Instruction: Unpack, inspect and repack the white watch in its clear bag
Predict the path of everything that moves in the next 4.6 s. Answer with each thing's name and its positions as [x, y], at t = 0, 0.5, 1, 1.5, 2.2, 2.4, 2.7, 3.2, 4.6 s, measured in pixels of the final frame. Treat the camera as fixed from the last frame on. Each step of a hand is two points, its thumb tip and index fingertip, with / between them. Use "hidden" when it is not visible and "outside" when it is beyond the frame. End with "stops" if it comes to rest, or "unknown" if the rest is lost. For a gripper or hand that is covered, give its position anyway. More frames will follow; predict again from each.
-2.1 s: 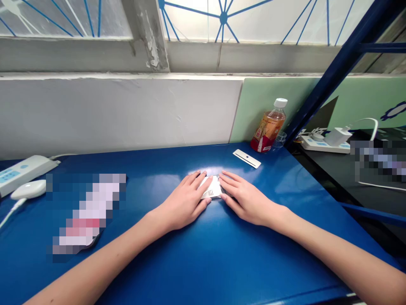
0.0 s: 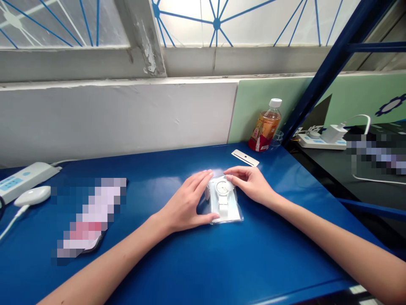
clear plastic bag with white card: [225, 202] [222, 197] [220, 197] [220, 196] [221, 195] [219, 190] stops
left hand: [216, 214]/[216, 175] [214, 211]/[214, 178] [219, 219]/[214, 178] [219, 218]/[213, 178] [212, 204]/[214, 181] [209, 197]/[213, 185] [214, 206]/[214, 183] [210, 206]/[207, 181] [211, 211]/[212, 186]
right hand: [226, 177]/[222, 176] [231, 206]/[220, 178] [230, 213]/[222, 176] [233, 214]/[224, 174] [234, 190]/[230, 180] [236, 191]/[231, 185] [238, 198]/[227, 175] [237, 203]/[228, 177] [240, 202]/[230, 177]

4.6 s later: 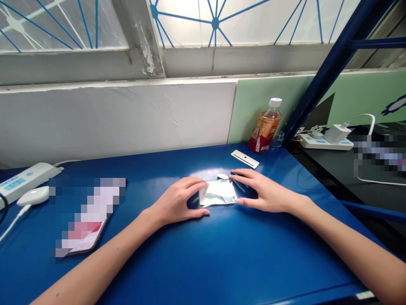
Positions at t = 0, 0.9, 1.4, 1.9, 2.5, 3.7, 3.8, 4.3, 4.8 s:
left hand: [208, 212]/[211, 187] [205, 203]/[208, 175] [208, 208]/[209, 184] [209, 209]/[208, 181] [209, 209]/[206, 183] [206, 203]/[211, 180] [209, 205]/[212, 178] [213, 206]/[214, 182] [213, 206]/[213, 183]
right hand: [239, 204]/[229, 178] [237, 184]/[234, 179] [236, 199]/[227, 181] [234, 206]/[226, 180] unknown

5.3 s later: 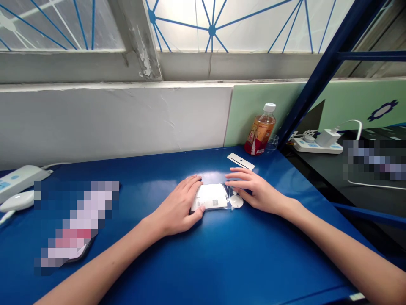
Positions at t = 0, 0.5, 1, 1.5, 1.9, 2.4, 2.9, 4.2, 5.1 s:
clear plastic bag with white card: [211, 197] [212, 196] [211, 193] [210, 192] [209, 193] [210, 196] [207, 197] [193, 184] [193, 184]
white wristwatch: hidden hidden hidden [231, 190] [233, 187] [244, 183] [231, 166] [208, 161] [209, 158]
left hand: [203, 207]/[205, 185] [209, 208]/[208, 187] [207, 204]/[206, 185] [209, 209]/[205, 180] [208, 204]/[205, 185] [207, 208]/[207, 188] [209, 213]/[206, 182] [218, 183]/[230, 196] [214, 181]/[230, 197]
right hand: [237, 190]/[224, 187] [228, 201]/[221, 189] [231, 195]/[226, 189] [231, 200]/[223, 186] [236, 194]/[227, 185] [232, 189]/[232, 187] [226, 152]/[219, 155] [210, 149]/[193, 156] [208, 153]/[192, 158]

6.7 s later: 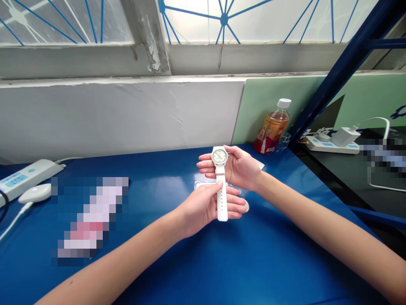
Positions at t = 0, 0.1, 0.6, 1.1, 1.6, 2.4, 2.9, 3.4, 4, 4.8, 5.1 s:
white wristwatch: [219, 157] [220, 157] [220, 152] [220, 150] [221, 153] [219, 156] [219, 156] [234, 145] [220, 162] stops
left hand: [226, 181]/[240, 195] [225, 181]/[240, 195] [225, 177]/[234, 186] [227, 180]/[243, 191] [230, 186]/[238, 189] [231, 187]/[241, 192] [232, 188]/[240, 192] [204, 163]/[228, 170] [227, 177]/[232, 182] [226, 181]/[234, 189] [225, 178]/[229, 187]
right hand: [222, 150]/[201, 158] [222, 150]/[201, 159] [222, 146]/[207, 151] [214, 156]/[201, 153] [216, 158]/[202, 150] [220, 145]/[201, 155] [222, 143]/[200, 155] [236, 132]/[237, 135] [217, 147]/[205, 152] [218, 145]/[201, 158] [222, 143]/[205, 153]

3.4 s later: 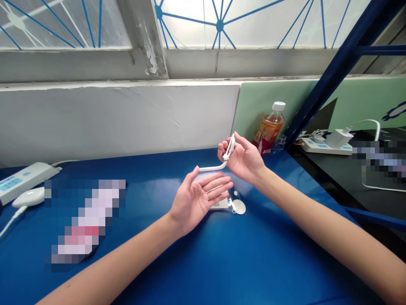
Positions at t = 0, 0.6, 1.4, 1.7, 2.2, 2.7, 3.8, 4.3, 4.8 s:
clear plastic bag with white card: [219, 203] [219, 203] [219, 203] [219, 203] [219, 203] [216, 198] [213, 197] stops
white wristwatch: [230, 147] [216, 165] [215, 170] [216, 167] [229, 188] [238, 183] [232, 191] [229, 193] hidden
left hand: [200, 166]/[224, 173] [223, 180]/[228, 184] [222, 183]/[230, 191] [221, 181]/[225, 189] [216, 192]/[217, 187] [217, 212]/[219, 187] [213, 207]/[215, 188] stops
right hand: [233, 135]/[233, 138] [213, 150]/[201, 155] [215, 148]/[197, 160] [217, 146]/[201, 156] [241, 182]/[229, 173] [246, 177]/[238, 178] [240, 194]/[231, 194] [243, 188]/[235, 186] [238, 206]/[221, 201]

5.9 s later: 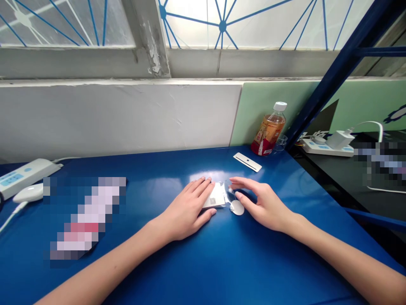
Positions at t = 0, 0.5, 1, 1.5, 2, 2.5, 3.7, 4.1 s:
clear plastic bag with white card: [214, 196] [215, 196] [215, 196] [214, 197] [214, 197] [215, 196] [233, 186] [230, 199]
left hand: [215, 211]/[218, 185] [216, 211]/[217, 185] [216, 210]/[217, 185] [216, 211]/[217, 185] [216, 211]/[217, 185] [216, 210]/[218, 186] [211, 205]/[213, 177] [216, 218]/[214, 175]
right hand: [238, 194]/[230, 181] [231, 208]/[221, 189] [233, 206]/[222, 190] [231, 206]/[219, 189] [229, 212]/[218, 189] [227, 213]/[217, 195] [246, 177]/[245, 178] [239, 177]/[234, 178]

